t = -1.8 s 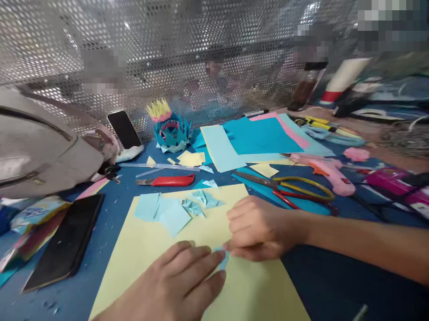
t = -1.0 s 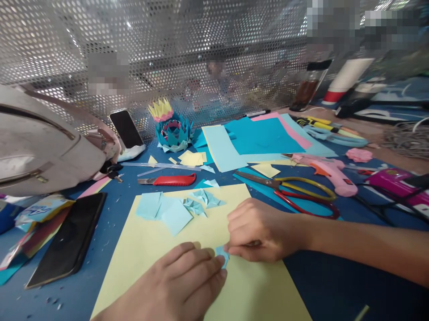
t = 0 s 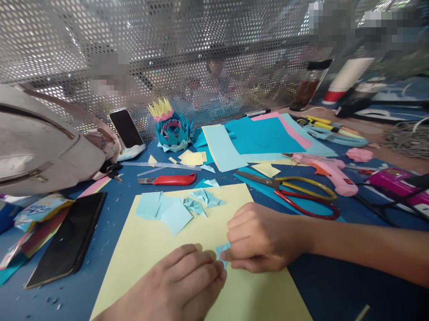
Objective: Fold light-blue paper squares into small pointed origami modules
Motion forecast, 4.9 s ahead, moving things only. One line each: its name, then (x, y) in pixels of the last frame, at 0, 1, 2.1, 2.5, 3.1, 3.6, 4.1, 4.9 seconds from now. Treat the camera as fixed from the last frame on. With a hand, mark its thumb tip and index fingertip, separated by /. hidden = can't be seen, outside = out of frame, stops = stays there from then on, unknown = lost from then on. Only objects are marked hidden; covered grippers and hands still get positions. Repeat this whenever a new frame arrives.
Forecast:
light-blue folded origami module: (223, 253) (223, 256) (223, 255) (224, 255) (215, 224) stops
light-blue paper square: (176, 217) (176, 217) (176, 217) (176, 217) (176, 217) (176, 217) (181, 221) (187, 235)
left hand: (216, 291)/(228, 275) (212, 291)/(229, 276) (214, 296)/(228, 276) (212, 298)/(227, 278) (199, 256)/(213, 232) (184, 243)/(200, 223) (177, 245)/(204, 222) (182, 279)/(203, 251)
right hand: (232, 264)/(235, 261) (232, 262)/(221, 259) (230, 254)/(255, 251) (232, 250)/(253, 252) (238, 246)/(243, 250) (238, 251)/(248, 253) (238, 256)/(249, 256) (233, 250)/(248, 252)

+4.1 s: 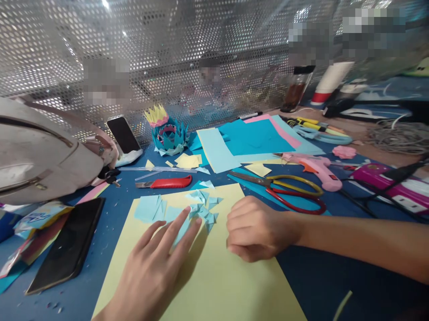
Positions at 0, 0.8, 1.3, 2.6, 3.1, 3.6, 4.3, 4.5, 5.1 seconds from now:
light-blue paper square: (177, 221) (183, 234) (215, 255) (196, 270) (191, 275) (197, 280) (201, 275) (202, 274) (199, 270)
left hand: (174, 243)/(199, 220) (178, 274)/(199, 247) (194, 293)/(219, 265) (181, 273)/(187, 288) (177, 268)/(181, 296) (197, 273)/(192, 283) (187, 268)/(203, 259) (189, 268)/(202, 266) (188, 265)/(200, 268)
right hand: (229, 250)/(241, 250) (226, 245)/(240, 247) (225, 267)/(219, 248) (230, 258)/(218, 249) (230, 258)/(218, 249) (229, 257)/(219, 248) stops

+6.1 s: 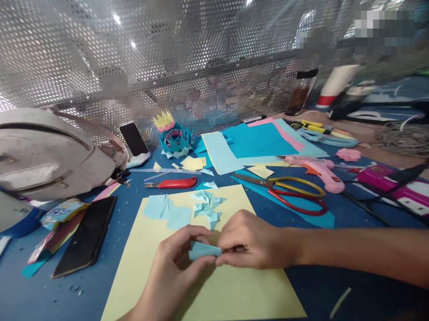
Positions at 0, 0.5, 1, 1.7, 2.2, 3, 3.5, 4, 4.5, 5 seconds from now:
light-blue paper square: (204, 251) (208, 244) (208, 245) (209, 247) (210, 250) (211, 256) (212, 258) (213, 262) (212, 253) (213, 249)
left hand: (215, 251)/(212, 236) (212, 243)/(216, 242) (216, 246)/(220, 245) (219, 246)/(221, 246) (218, 247)/(219, 252) (221, 254)/(222, 267) (222, 259)/(215, 274) (221, 260)/(205, 279) (214, 252)/(200, 272) (210, 249)/(194, 270)
right hand: (215, 267)/(241, 262) (217, 245)/(237, 257) (215, 243)/(233, 257) (219, 246)/(241, 255) (220, 247)/(245, 249) (217, 262)/(238, 268) (219, 262)/(242, 264) (221, 268)/(244, 265) (221, 259)/(241, 266) (221, 254)/(238, 265)

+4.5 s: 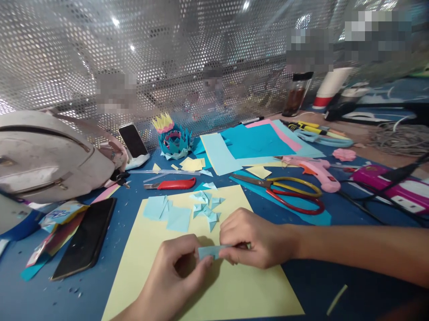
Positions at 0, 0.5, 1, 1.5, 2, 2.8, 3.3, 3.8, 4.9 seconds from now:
light-blue paper square: (212, 252) (212, 248) (213, 248) (212, 245) (213, 241) (216, 250) (220, 254) (215, 245) (205, 238)
left hand: (214, 251)/(200, 272) (209, 249)/(194, 270) (206, 247)/(194, 269) (204, 244)/(194, 265) (206, 246)/(195, 262) (207, 249)/(194, 271) (215, 258)/(198, 281) (208, 252)/(194, 273) (197, 247)/(187, 269)
right hand: (220, 258)/(240, 265) (220, 253)/(237, 264) (220, 253)/(237, 265) (220, 250)/(237, 263) (219, 246)/(238, 259) (221, 260)/(239, 264) (220, 264)/(226, 262) (216, 257)/(222, 253) (212, 241)/(224, 242)

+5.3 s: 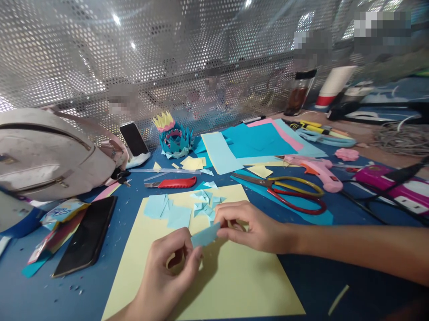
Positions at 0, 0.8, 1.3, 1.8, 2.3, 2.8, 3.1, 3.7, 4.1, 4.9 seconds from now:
light-blue paper square: (205, 236) (214, 245) (226, 260) (232, 262) (219, 246) (215, 245) (214, 245) (216, 245) (210, 240) (215, 244)
left hand: (200, 244)/(189, 267) (208, 244)/(199, 265) (215, 257)/(204, 276) (238, 291)/(220, 287) (209, 240)/(202, 266) (213, 236)/(202, 240) (208, 231)/(202, 241) (206, 243)/(214, 250) (207, 239)/(201, 231) (221, 257)/(206, 244)
right hand: (215, 234)/(223, 237) (219, 258)/(217, 244) (231, 307)/(224, 257) (233, 308)/(227, 262) (214, 249)/(225, 249) (214, 249)/(209, 244) (216, 244)/(205, 236) (221, 254)/(212, 242) (215, 240)/(212, 238) (218, 265)/(216, 248)

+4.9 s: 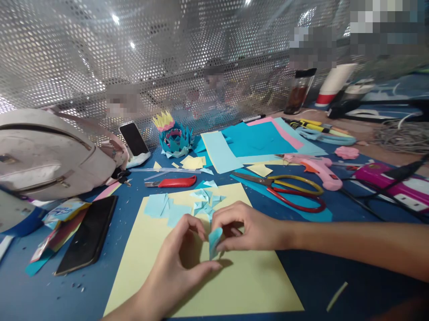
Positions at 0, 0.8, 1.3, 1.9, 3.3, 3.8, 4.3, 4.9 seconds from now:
light-blue paper square: (214, 242) (209, 231) (213, 237) (213, 237) (212, 232) (211, 233) (212, 234) (214, 240)
left hand: (220, 255)/(205, 242) (207, 235)/(209, 241) (212, 240)/(218, 248) (206, 235)/(214, 253) (209, 237)/(211, 251) (210, 236)/(213, 256) (211, 237)/(214, 259) (212, 238)/(213, 262)
right hand: (217, 262)/(215, 246) (210, 231)/(212, 224) (211, 234)/(213, 226) (211, 239)/(210, 228) (211, 235)/(214, 229) (210, 237)/(213, 228) (210, 239)/(209, 233) (210, 241)/(210, 237)

